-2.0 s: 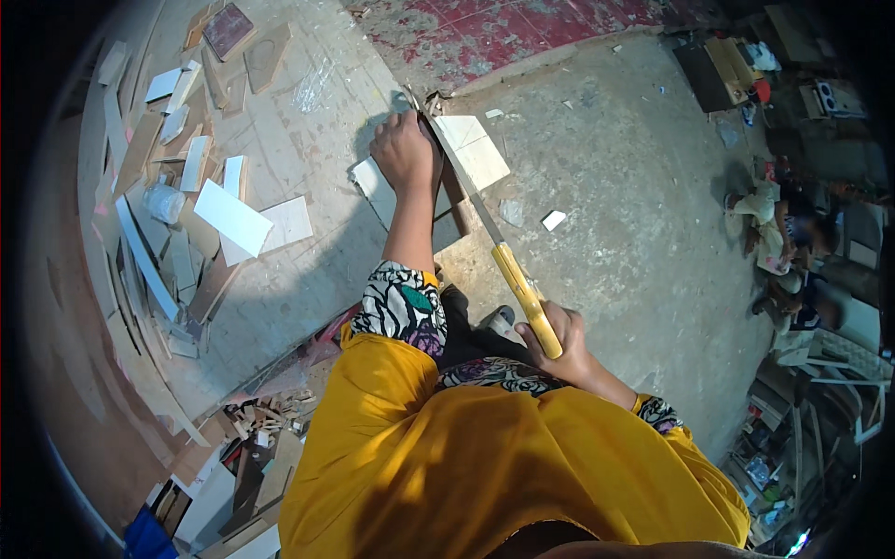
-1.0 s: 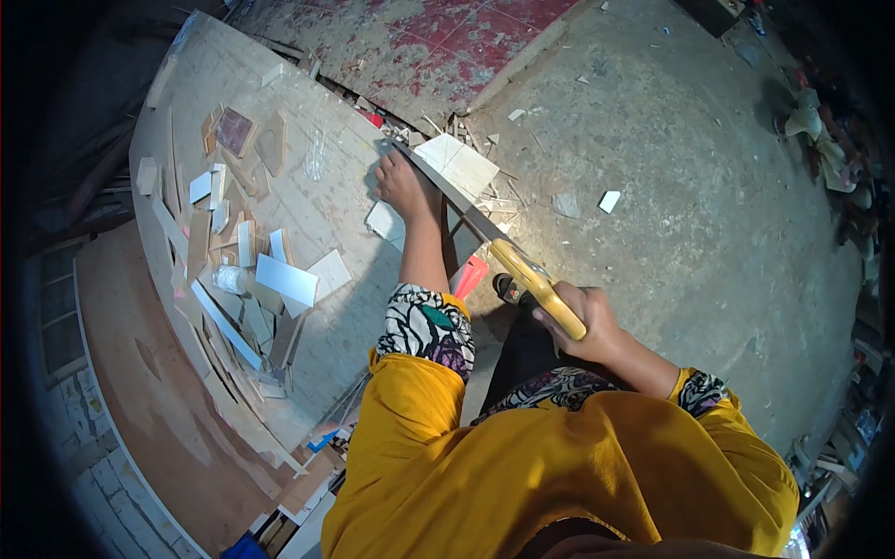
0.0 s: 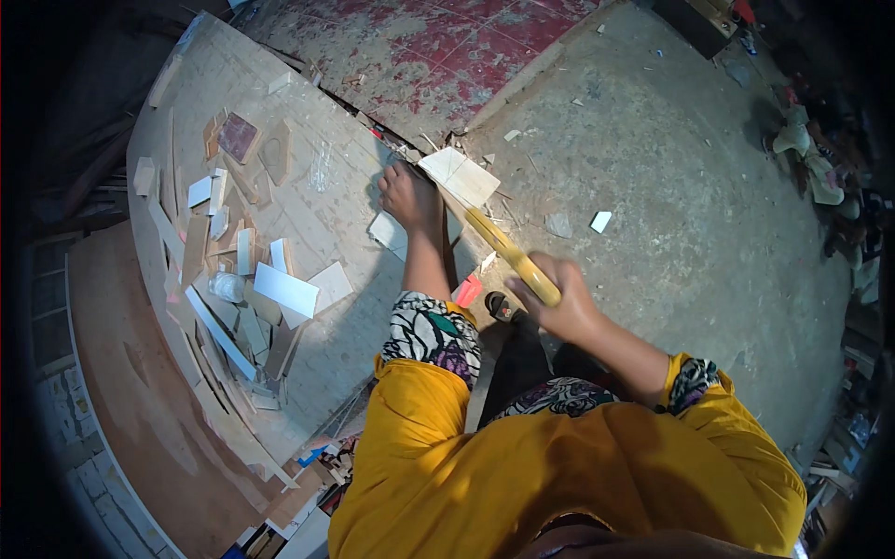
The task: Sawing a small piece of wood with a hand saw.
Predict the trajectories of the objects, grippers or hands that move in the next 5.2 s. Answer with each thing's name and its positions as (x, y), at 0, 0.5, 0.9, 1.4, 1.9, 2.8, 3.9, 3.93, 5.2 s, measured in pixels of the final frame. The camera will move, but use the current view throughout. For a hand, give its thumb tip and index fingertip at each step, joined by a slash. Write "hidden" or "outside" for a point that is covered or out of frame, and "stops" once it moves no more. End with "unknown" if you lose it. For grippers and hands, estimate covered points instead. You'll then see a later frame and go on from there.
hand saw with yellow handle: (478, 224) (468, 196) (426, 168) (463, 178) (471, 215) (435, 183) (470, 210) (473, 210) (492, 213)
small white-faced plywood board: (435, 201) (436, 206) (426, 199) (436, 206) (441, 205) (437, 202) (435, 200) (436, 201) (455, 209)
left hand: (416, 174)/(404, 169) (414, 167)/(408, 170) (409, 160)/(407, 155) (471, 203)/(423, 170) (480, 225)/(421, 175) (481, 224)/(429, 170) (473, 228)/(424, 172) (475, 228)/(426, 173) (490, 234)/(446, 179)
right hand: (509, 286)/(523, 280) (517, 270)/(522, 253) (460, 217)/(478, 210) (507, 236)/(525, 234) (525, 278)/(537, 272) (474, 220)/(488, 208) (518, 273)/(535, 262) (519, 274)/(535, 263) (532, 279)/(549, 272)

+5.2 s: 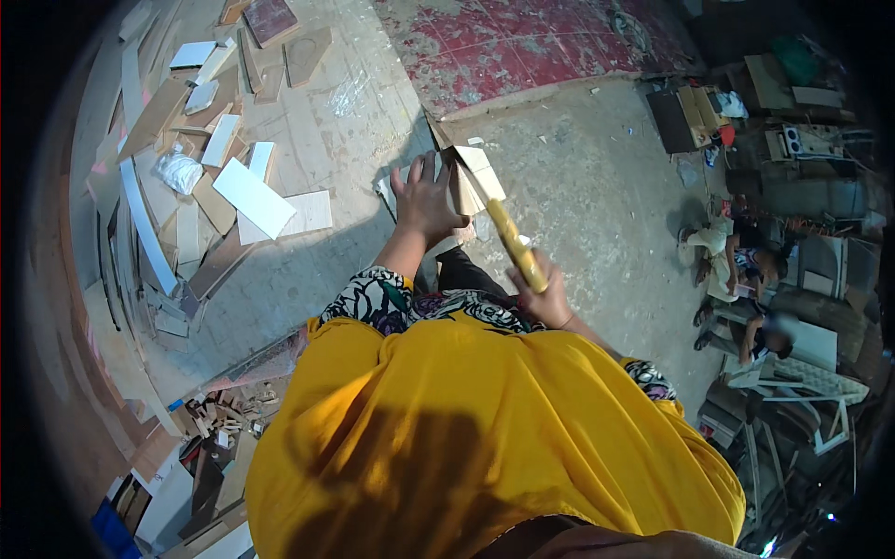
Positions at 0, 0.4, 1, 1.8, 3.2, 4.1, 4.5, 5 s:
hand saw with yellow handle: (492, 207) (499, 221) (503, 171) (477, 153) (499, 166) (471, 159) (496, 208) (517, 187)
small white-faced plywood board: (442, 187) (443, 186) (440, 186) (439, 190) (438, 179) (431, 182) (428, 172) (429, 171)
left hand: (463, 220)/(447, 158) (464, 218)/(444, 159) (462, 222)/(449, 159) (462, 220)/(447, 157) (460, 209)/(443, 148) (460, 215)/(443, 156) (452, 208)/(431, 146) (455, 209)/(440, 146)
right hand: (507, 269)/(520, 268) (515, 287)/(522, 286) (528, 208)/(530, 210) (493, 189)/(504, 188) (536, 209)/(545, 170) (493, 211)/(503, 185) (527, 275)/(545, 249) (558, 233)/(566, 201)

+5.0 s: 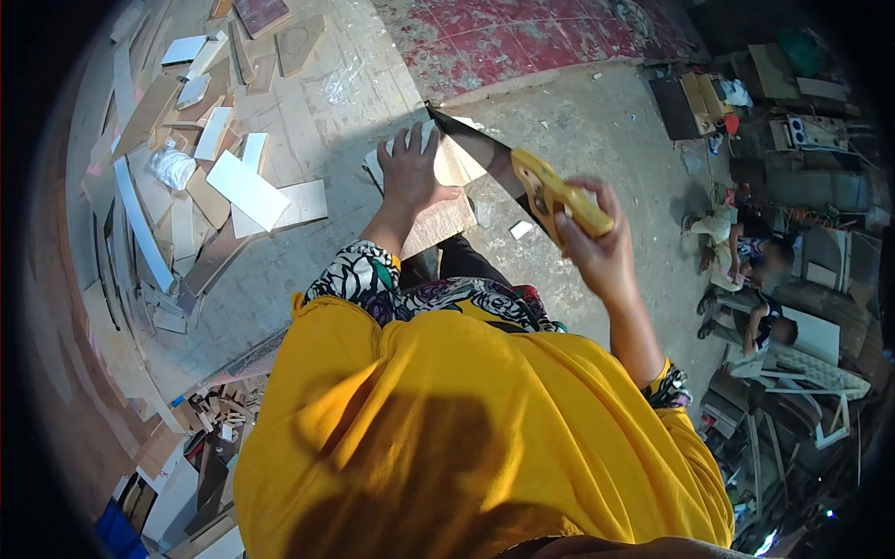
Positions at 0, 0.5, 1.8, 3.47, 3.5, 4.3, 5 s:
hand saw with yellow handle: (517, 170) (507, 145) (483, 187) (608, 178) (604, 179) (539, 189) (483, 256)
small white-faced plywood board: (428, 157) (431, 167) (435, 160) (434, 161) (428, 158) (423, 129) (401, 177)
left hand: (455, 195)/(439, 131) (455, 198)/(439, 135) (459, 196)/(435, 136) (438, 181)/(436, 134) (436, 175)/(437, 135) (420, 101)/(415, 85) (412, 190)/(398, 153)
right hand: (560, 218)/(569, 186) (546, 168)/(540, 136) (502, 256)/(511, 230) (649, 245)/(659, 207) (645, 246)/(654, 209) (540, 261)/(553, 234) (501, 338)/(506, 315)

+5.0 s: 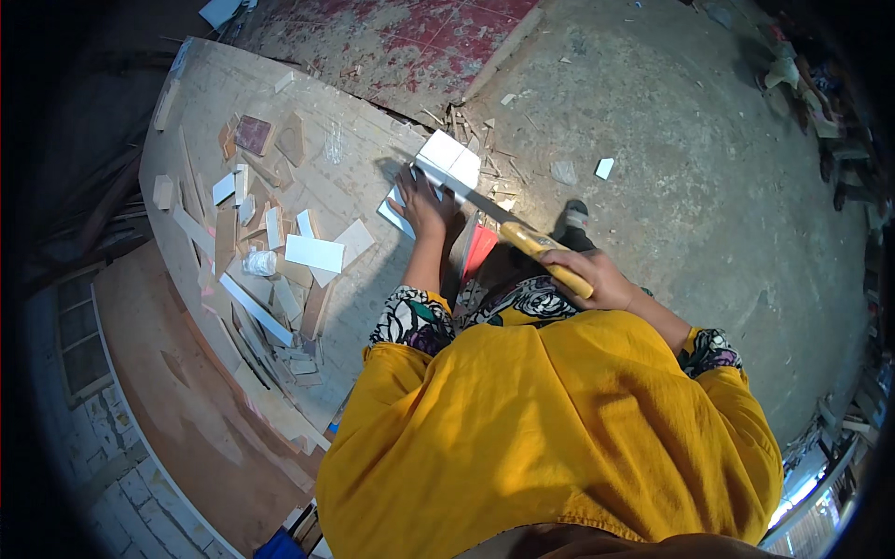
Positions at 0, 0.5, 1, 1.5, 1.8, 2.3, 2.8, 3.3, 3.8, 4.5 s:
hand saw with yellow handle: (495, 215) (502, 220) (502, 219) (468, 200) (469, 196) (474, 203) (469, 201) (466, 192) (489, 212) (458, 191)
left hand: (446, 188)/(416, 166) (437, 195)/(413, 176) (439, 200)/(415, 185) (440, 198)/(417, 181) (450, 201)/(413, 177) (452, 198)/(429, 179) (454, 200)/(428, 176) (463, 201)/(426, 180) (446, 206)/(429, 181) (415, 182)/(408, 174)
right hand: (556, 285)/(544, 261) (552, 282)/(551, 252) (559, 273)/(561, 248) (529, 251)/(527, 223) (535, 242)/(537, 224) (525, 270)/(535, 257) (520, 258)/(529, 249) (520, 243)/(531, 237) (544, 269)/(552, 261) (510, 253)/(520, 247)

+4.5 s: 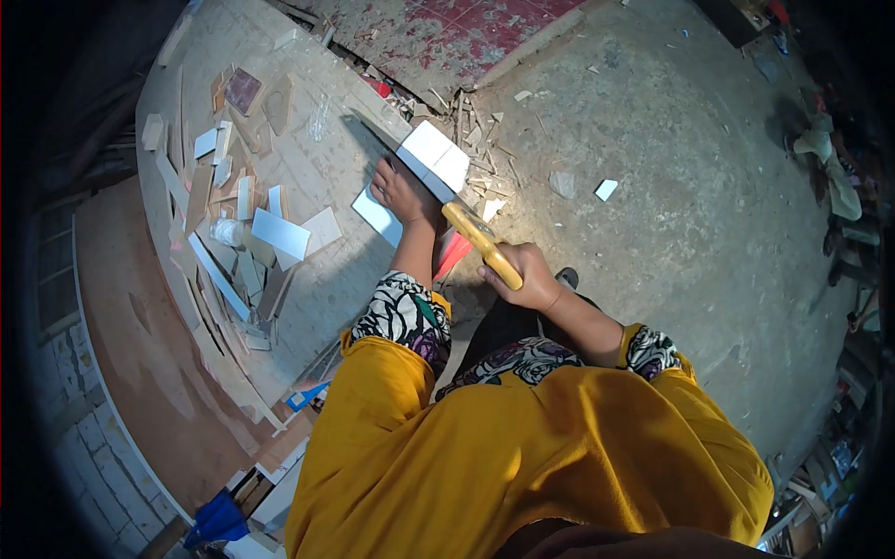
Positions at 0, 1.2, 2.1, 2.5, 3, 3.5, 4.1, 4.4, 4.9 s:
hand saw with yellow handle: (443, 197) (452, 216) (484, 251) (475, 250) (460, 231) (465, 219) (466, 217) (485, 251) (440, 207)
small white-faced plywood board: (411, 183) (418, 194) (414, 188) (427, 209) (417, 202) (417, 186) (428, 187) (426, 192) (413, 190)
left hand: (402, 171)/(396, 160) (415, 182)/(399, 171) (403, 170)/(391, 158) (419, 196)/(403, 184) (413, 188)/(392, 179) (403, 173)/(395, 163) (417, 173)/(412, 163) (412, 173)/(400, 155) (412, 178)/(396, 169)
right hand: (485, 276)/(497, 271) (485, 295)/(496, 289) (519, 335)/(532, 330) (515, 331)/(526, 325) (504, 311)/(516, 302) (503, 295)/(517, 293) (498, 292)/(510, 290) (514, 336)/(525, 334) (471, 284)/(483, 281)

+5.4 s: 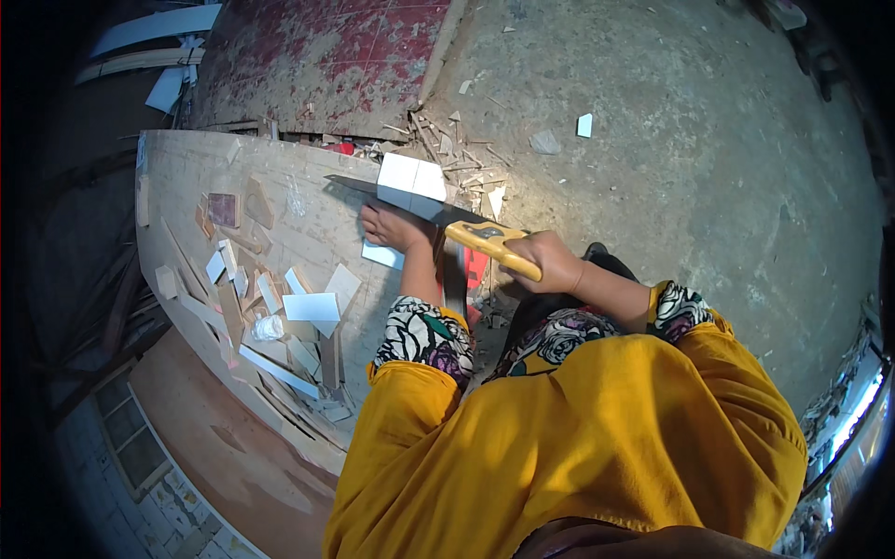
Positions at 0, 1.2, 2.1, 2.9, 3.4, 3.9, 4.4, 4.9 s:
hand saw with yellow handle: (442, 217) (490, 239) (475, 233) (440, 213) (469, 229) (459, 218) (457, 214) (470, 217)
left hand: (386, 207)/(377, 203) (386, 209)/(375, 203) (387, 206)/(376, 201) (389, 202)/(380, 196) (391, 208)/(378, 203) (453, 230)/(395, 197) stops
right hand: (508, 272)/(516, 264) (552, 296)/(555, 286) (540, 292)/(547, 281) (503, 271)/(511, 262) (536, 289)/(542, 281) (529, 277)/(531, 267) (528, 266)/(538, 258) (537, 271)/(547, 260)

